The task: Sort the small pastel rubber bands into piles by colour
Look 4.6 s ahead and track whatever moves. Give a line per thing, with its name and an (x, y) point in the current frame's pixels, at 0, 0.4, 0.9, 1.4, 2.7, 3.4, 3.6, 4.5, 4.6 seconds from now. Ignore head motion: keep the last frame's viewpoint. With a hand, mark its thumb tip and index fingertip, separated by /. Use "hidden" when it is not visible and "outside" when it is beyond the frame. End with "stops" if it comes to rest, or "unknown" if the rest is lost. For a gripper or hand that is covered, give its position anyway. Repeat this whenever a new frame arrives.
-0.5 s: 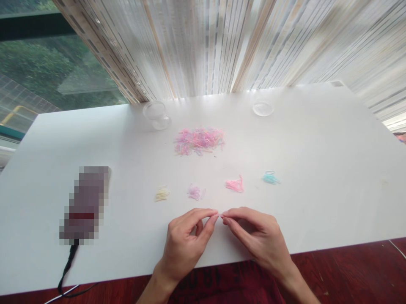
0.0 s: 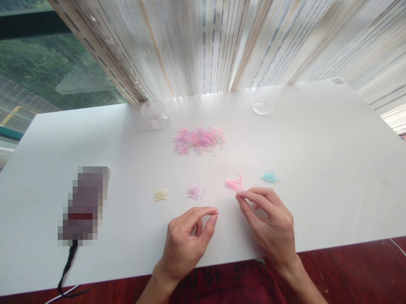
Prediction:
purple rubber band: (218, 213) (218, 213) (196, 200) (193, 200) hidden hidden hidden hidden hidden
left hand: (212, 216)/(217, 213) (213, 216)/(218, 214) (189, 209)/(190, 202) (185, 204)/(189, 199) (182, 211)/(187, 209) (169, 143)/(177, 140) (177, 141)/(184, 133) (198, 138)/(202, 132) (204, 143)/(208, 133)
right hand: (243, 198)/(237, 196) (244, 190)/(239, 188) (210, 198)/(202, 199) (206, 199)/(197, 199) (258, 188)/(246, 178) (258, 192)/(245, 177) (261, 192)/(248, 178) (260, 190)/(248, 185) (259, 190)/(248, 186)

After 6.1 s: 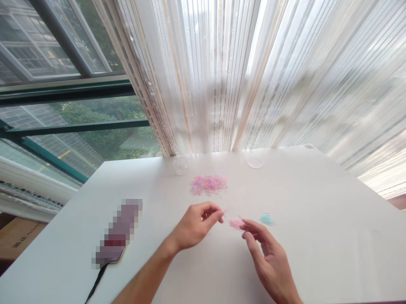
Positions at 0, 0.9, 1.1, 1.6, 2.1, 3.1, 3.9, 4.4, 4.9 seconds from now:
pink rubber band: (224, 213) (216, 250) (220, 250) (241, 224) hidden hidden hidden hidden hidden
purple rubber band: (223, 215) (215, 253) (214, 253) (214, 249) (213, 243) (216, 242) (215, 243) (215, 243) (204, 224)
left hand: (222, 212)/(223, 220) (213, 251)/(216, 258) (213, 250)/(215, 258) (211, 247)/(214, 252) (211, 243)/(216, 242) (213, 247)/(214, 240) (212, 247)/(213, 236) (210, 247)/(212, 246) (199, 226)/(201, 223)
right hand: (246, 234)/(241, 221) (222, 251)/(218, 251) (225, 250)/(221, 253) (244, 226)/(242, 228) (217, 247)/(212, 247) (221, 242)/(219, 244) (219, 244)/(216, 247) (219, 246)/(215, 245) (222, 244)/(216, 245)

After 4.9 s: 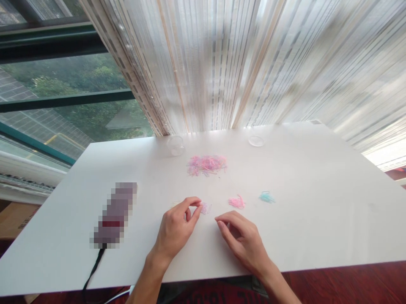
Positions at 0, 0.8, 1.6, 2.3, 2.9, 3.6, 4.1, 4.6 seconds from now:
yellow rubber band: hidden hidden (190, 172) (211, 207) (213, 222) (169, 208) (170, 208) (174, 208)
left hand: (198, 207)/(200, 203) (203, 213)/(204, 202) (186, 173)/(188, 173) (206, 208)/(210, 210) (209, 226)/(211, 224) (164, 211)/(164, 209) (163, 211)/(163, 207) (165, 216)/(167, 209)

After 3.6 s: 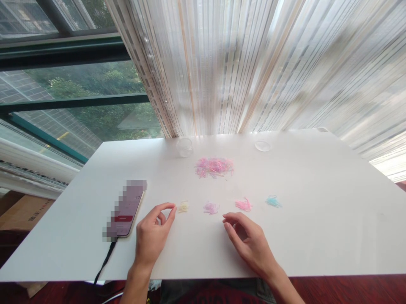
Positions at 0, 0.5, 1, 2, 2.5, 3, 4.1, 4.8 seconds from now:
yellow rubber band: hidden hidden hidden (201, 171) (212, 191) (223, 224) stops
pink rubber band: hidden hidden hidden hidden (213, 191) (224, 224) stops
left hand: (173, 209)/(173, 207) (173, 209)/(172, 206) (174, 214)/(175, 208) (198, 172)/(200, 173) (210, 191)/(210, 193) (219, 226)/(222, 226) (215, 225)/(220, 224) (217, 227)/(219, 228)
right hand: (228, 224)/(223, 221) (228, 224)/(222, 225) (227, 223)/(222, 225) (228, 225)/(222, 227) (230, 223)/(224, 219) (227, 226)/(224, 227) stops

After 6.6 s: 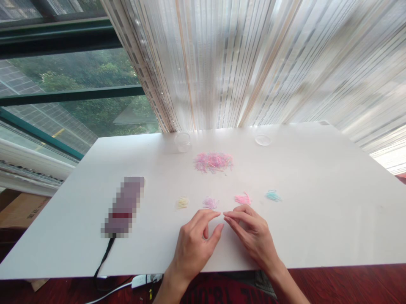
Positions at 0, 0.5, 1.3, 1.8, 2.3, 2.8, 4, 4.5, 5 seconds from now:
pink rubber band: (223, 215) (223, 214) (223, 216) (222, 216) (223, 214) (222, 214) (246, 201) (247, 200) hidden
left hand: (217, 223)/(220, 215) (218, 218)/(221, 217) (218, 217)/(220, 218) (215, 216)/(218, 215) (215, 215)/(218, 212) (215, 215)/(217, 215) (215, 216)/(217, 214) (215, 216)/(218, 215) (211, 205)/(213, 204)
right hand: (228, 217)/(223, 217) (228, 218)/(223, 216) (229, 217)/(224, 218) (228, 218)/(224, 221) (228, 216)/(224, 219) (228, 217)/(224, 218) (251, 203)/(248, 204) (253, 201)/(251, 203) (257, 202)/(254, 205)

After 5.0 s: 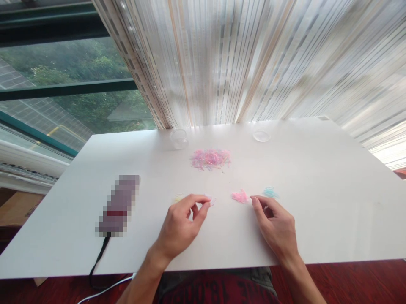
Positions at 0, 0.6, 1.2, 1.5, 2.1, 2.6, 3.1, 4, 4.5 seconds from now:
purple rubber band: hidden (202, 163) (212, 181) (225, 214) (219, 220) (219, 220) (219, 219) (210, 211) (210, 206)
left hand: (207, 203)/(209, 202) (200, 165)/(203, 165) (210, 178)/(211, 182) (221, 217)/(225, 215) (215, 224)/(217, 220) (214, 224)/(217, 224) (213, 222)/(215, 223) (206, 215)/(209, 213) (203, 213)/(205, 209)
right hand: (254, 200)/(251, 202) (254, 202)/(250, 204) (256, 204)/(251, 206) (228, 221)/(225, 214) (225, 221)/(220, 224) (224, 222)/(220, 225) (225, 221)/(220, 223) (225, 219)/(220, 215) (219, 207)/(216, 208)

